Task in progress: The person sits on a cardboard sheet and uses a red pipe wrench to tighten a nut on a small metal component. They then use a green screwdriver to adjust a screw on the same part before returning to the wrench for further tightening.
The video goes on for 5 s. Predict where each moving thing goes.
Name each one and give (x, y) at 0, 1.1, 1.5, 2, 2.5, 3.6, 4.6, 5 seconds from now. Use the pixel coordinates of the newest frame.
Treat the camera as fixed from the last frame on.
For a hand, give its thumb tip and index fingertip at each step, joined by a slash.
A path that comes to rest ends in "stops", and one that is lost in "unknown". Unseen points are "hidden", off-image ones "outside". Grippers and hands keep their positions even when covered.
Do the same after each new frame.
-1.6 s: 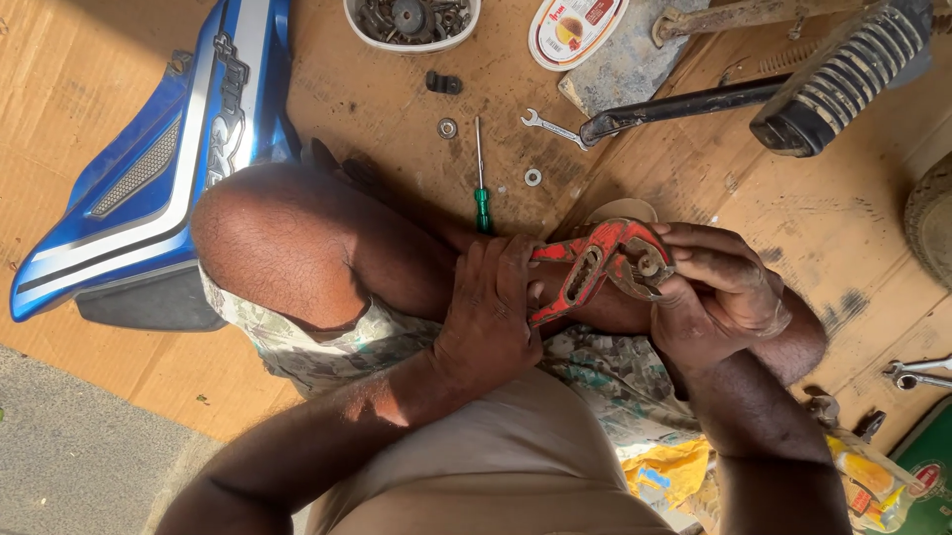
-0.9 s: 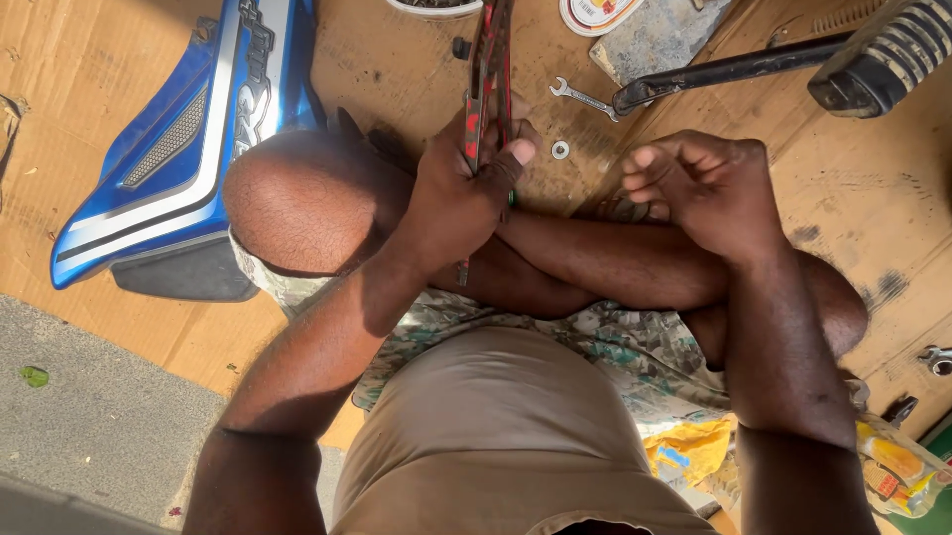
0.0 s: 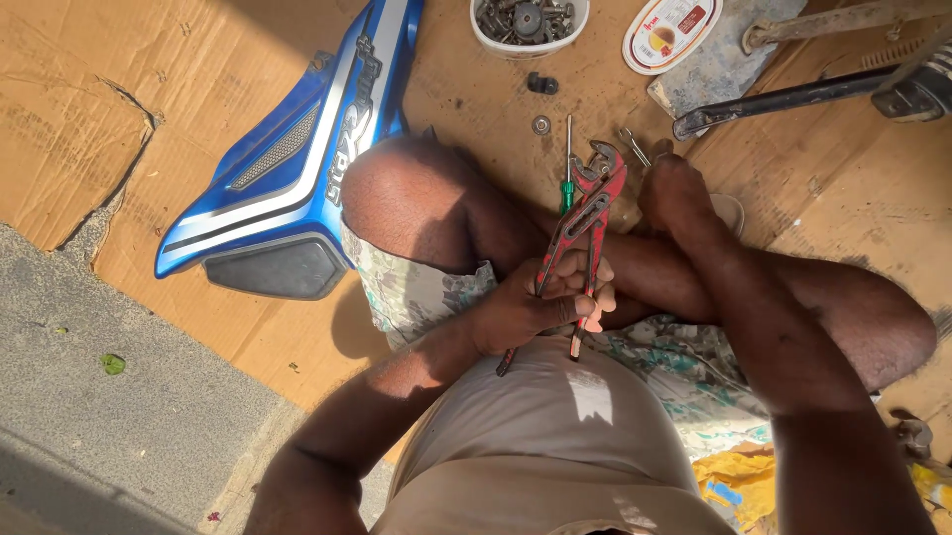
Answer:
red pipe wrench pliers: (580, 230) (610, 260) (625, 268) (629, 289) (646, 314) (625, 254) (640, 265) (634, 305)
small silver open-ended spanner: (640, 152) (669, 250) (684, 255) (696, 271) (726, 308) (715, 238) (699, 240) (709, 296)
small metal bolt-like part with nut: (598, 168) (643, 210) (661, 226) (689, 249) (725, 288) (708, 202) (708, 216) (712, 280)
left hand: (588, 306)/(608, 280) (610, 339)/(636, 309) (617, 344)/(639, 319) (619, 345)/(637, 320) (625, 355)/(647, 337) (599, 308)/(619, 270) (585, 326)/(619, 312) (609, 338)/(619, 313)
right hand: (649, 174)/(663, 157) (677, 266)/(674, 264) (689, 265)/(683, 267) (700, 279)/(679, 290) (724, 314)/(700, 334) (742, 232)/(696, 281) (713, 246)/(670, 265) (713, 311)/(676, 326)

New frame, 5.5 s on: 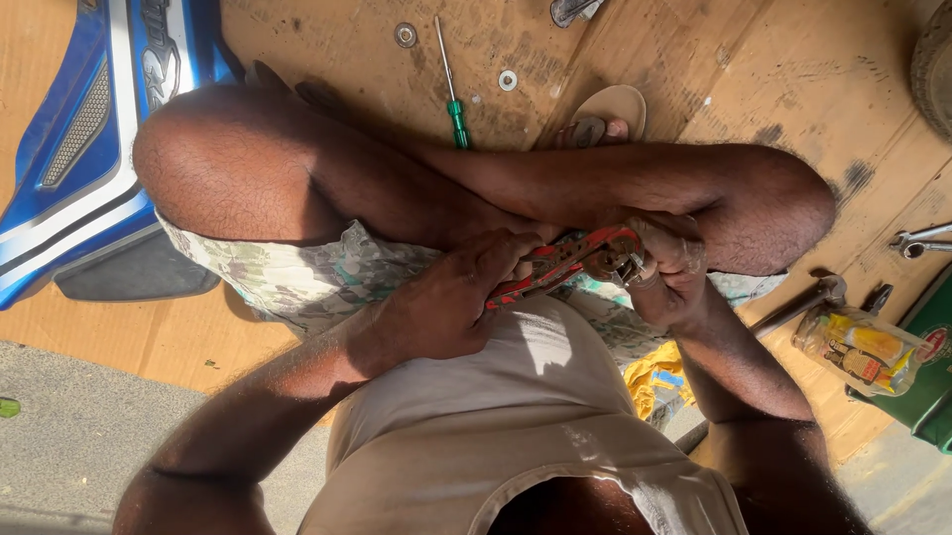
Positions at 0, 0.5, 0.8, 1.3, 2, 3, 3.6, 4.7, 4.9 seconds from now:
red pipe wrench pliers: (550, 267) (549, 265) (553, 269) (552, 274) (557, 265) (552, 248) (546, 249) (547, 238) (547, 239)
small silver open-ended spanner: (631, 273) (624, 261) (629, 268) (633, 274) (634, 264) (661, 286) (651, 291) (644, 278) (642, 279)
small metal bolt-like part with nut: (619, 262) (624, 251) (628, 257) (630, 264) (628, 253) (622, 225) (615, 225) (609, 209) (609, 210)
left hand: (491, 313)/(539, 232) (487, 312)/(539, 231) (488, 318)/(534, 232) (494, 315)/(543, 241) (499, 311)/(537, 233) (488, 303)/(491, 200) (496, 302)/(503, 214) (494, 295)/(507, 202) (492, 297)/(509, 209)
right hand: (636, 262)/(614, 231) (609, 242)/(602, 248) (600, 236)/(592, 242) (607, 252)/(590, 243) (593, 269)/(628, 233) (615, 229)/(615, 207) (608, 229)/(618, 216) (604, 214)/(613, 197) (602, 212)/(610, 194)

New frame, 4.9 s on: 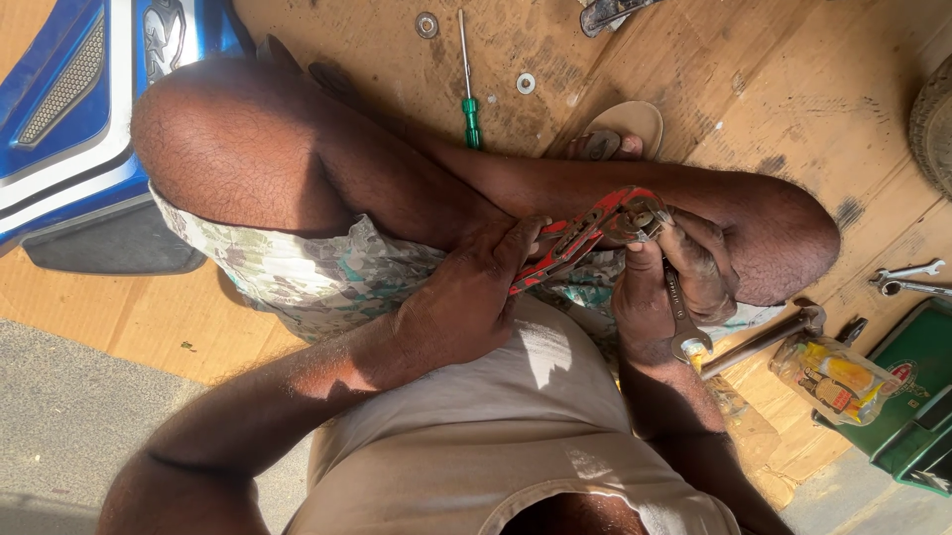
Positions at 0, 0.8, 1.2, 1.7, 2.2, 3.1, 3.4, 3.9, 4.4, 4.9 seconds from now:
red pipe wrench pliers: (571, 244) (553, 241) (542, 215) (570, 175) (540, 55) (539, 42) (536, 39) (529, 51) (530, 49) (531, 39)
small silver open-ended spanner: (672, 294) (648, 276) (613, 225) (648, 194) (675, 130) (668, 92) (657, 84) (637, 67) (639, 72) (627, 58)
small metal bolt-like part with nut: (638, 220) (622, 209) (595, 186) (642, 145) (600, 48) (606, 37) (602, 28) (591, 36) (596, 19) (591, 7)
left hand: (509, 298)/(535, 210) (530, 279)/(535, 238) (526, 256)/(535, 209) (542, 216)/(560, 141) (489, 97)/(513, 17) (491, 71)/outside (493, 83)/(506, 5) (491, 105)/(496, 23) (486, 110)/(496, 29) (485, 112)/(491, 26)
right hand: (637, 222)/(646, 205) (602, 239)/(660, 202) (615, 253)/(593, 232) (635, 230)/(627, 170) (667, 150)/(677, 105) (655, 139)/(673, 63) (635, 131)/(674, 52) (623, 84)/(592, 116) (591, 38)/(592, 104) (566, 33)/(565, 45)

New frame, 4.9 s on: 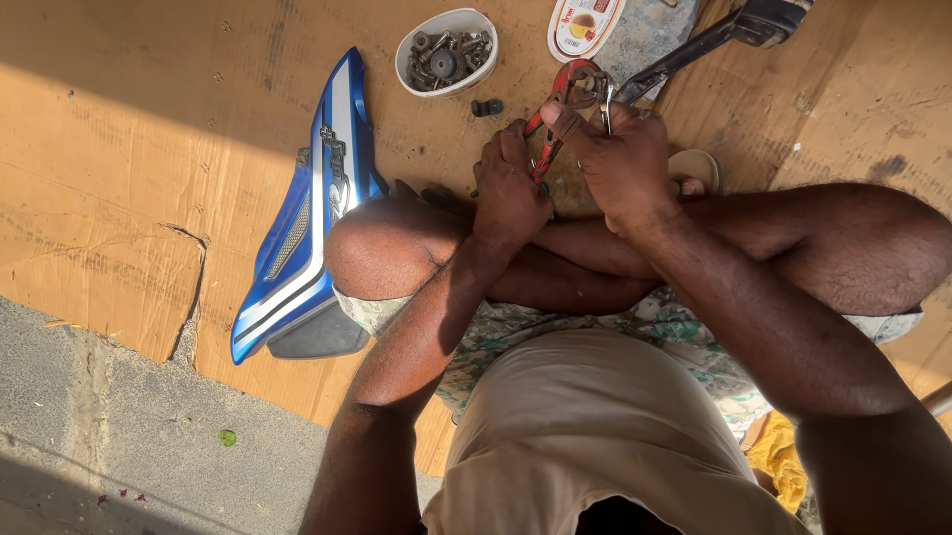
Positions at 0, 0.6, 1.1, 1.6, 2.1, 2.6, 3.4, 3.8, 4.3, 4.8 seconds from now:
red pipe wrench pliers: (553, 122) (551, 107) (554, 107) (580, 115) (546, 118) (510, 138) (604, 196) (575, 190) (583, 200) (510, 127)
small silver open-ended spanner: (607, 116) (599, 103) (584, 105) (599, 102) (542, 115) (497, 125) (355, 213) (365, 258) (387, 256) (413, 134)
small metal bolt-like part with nut: (593, 88) (589, 69) (594, 68) (617, 80) hidden hidden hidden hidden hidden hidden
blue motorcycle side panel: (314, 233) (314, 233) (314, 233) (314, 233) (314, 233) (314, 233) (310, 303) (304, 328) (261, 257) (261, 257)
left hand: (531, 181)/(520, 122) (533, 179)/(517, 119) (535, 175)/(518, 121) (562, 184)/(557, 156) (546, 173)/(538, 146) (525, 200)/(495, 145) (609, 251)/(589, 195) (597, 243)/(563, 185) (600, 248)/(556, 179) (535, 223)/(506, 138)
right hand: (552, 114)/(561, 120) (542, 144)/(541, 109) (522, 138)/(526, 93) (514, 127)/(550, 105) (537, 121)/(520, 109) (488, 149)/(493, 143) (351, 233)/(349, 231) (374, 283)/(372, 271) (409, 282)/(400, 253) (404, 159)/(403, 154)

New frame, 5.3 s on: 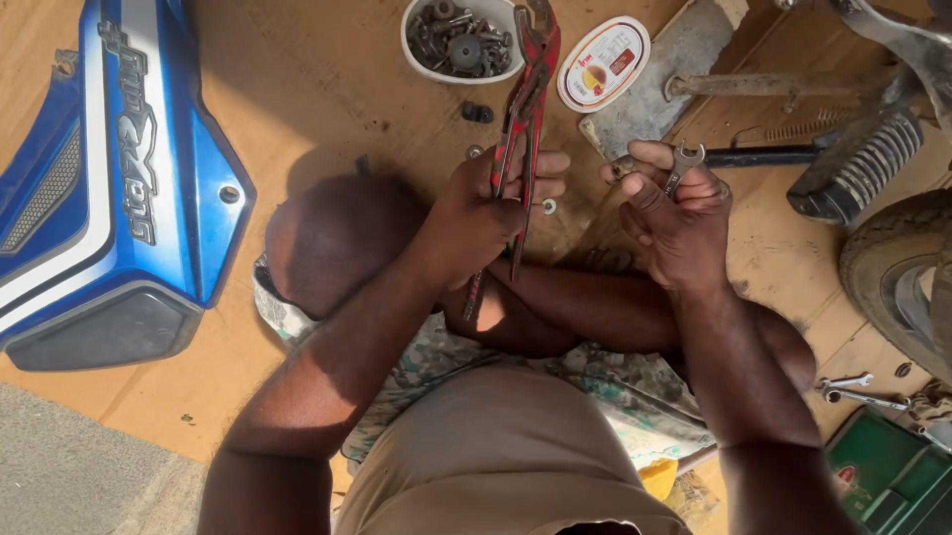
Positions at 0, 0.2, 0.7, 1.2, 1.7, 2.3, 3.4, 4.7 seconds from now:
red pipe wrench pliers: (522, 126) (551, 152) (560, 175) (563, 181) (568, 188) (577, 208) (550, 163) (541, 152)
small silver open-ended spanner: (677, 174) (679, 167) (691, 146) (687, 142) (679, 150) (693, 195) (653, 184) (644, 164)
small metal bolt-like part with nut: (622, 168) (624, 162) (636, 142) (628, 125) (627, 127) (637, 150) (598, 154) (582, 127)
left hand: (524, 212)/(550, 152) (531, 233)/(568, 175) (536, 249)/(573, 203) (529, 258)/(569, 197) (538, 263)/(572, 190) (571, 255)/(573, 197) (515, 195)/(538, 135) (514, 195)/(529, 133)
right hand: (634, 181)/(641, 149) (641, 175)/(643, 152) (654, 150)/(652, 121) (631, 140)/(643, 121) (626, 143)/(642, 126) (644, 162)/(664, 154) (648, 209)/(657, 159) (621, 193)/(658, 141)

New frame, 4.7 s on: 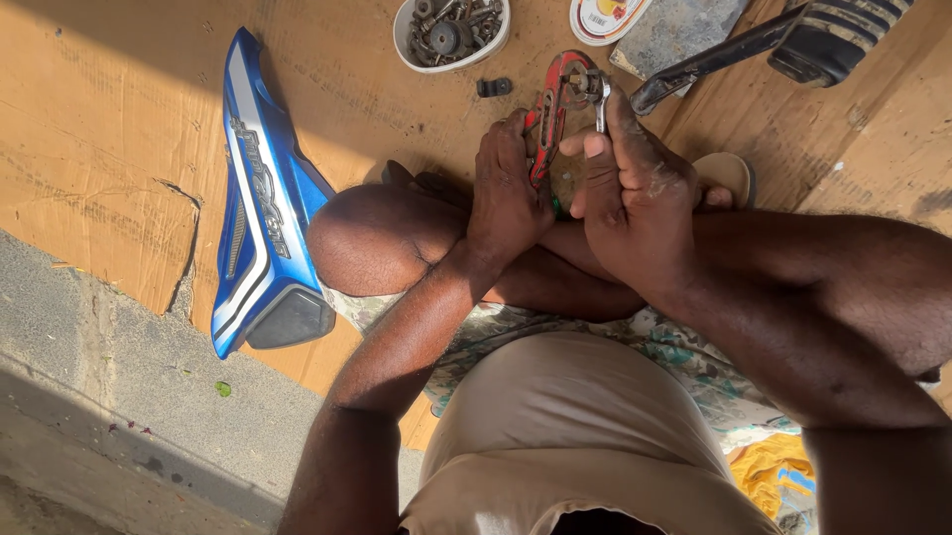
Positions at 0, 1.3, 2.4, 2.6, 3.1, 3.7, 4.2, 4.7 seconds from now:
red pipe wrench pliers: (547, 122) (572, 116) (585, 109) (551, 118) (519, 129) (530, 118) (539, 124) (541, 127)
small silver open-ended spanner: (601, 113) (616, 121) (598, 127) (641, 114) (707, 119) stops
small metal bolt-like part with nut: (586, 82) (610, 89) (637, 153) (637, 153) (637, 153) (637, 153) (637, 153) (631, 133)
left hand: (536, 172)/(525, 108) (562, 175)/(547, 129) (583, 184)/(573, 151) (560, 159)/(558, 135) (552, 158)/(554, 135) (534, 170)/(553, 126) (547, 175)/(563, 138) (544, 181)/(563, 156)
right hand: (589, 150)/(605, 84) (537, 122)/(553, 105) (578, 121)/(572, 75) (610, 113)/(598, 58) (703, 149)/(717, 120) (739, 159)/(758, 155) (690, 147)/(687, 139) (694, 152)/(711, 122)

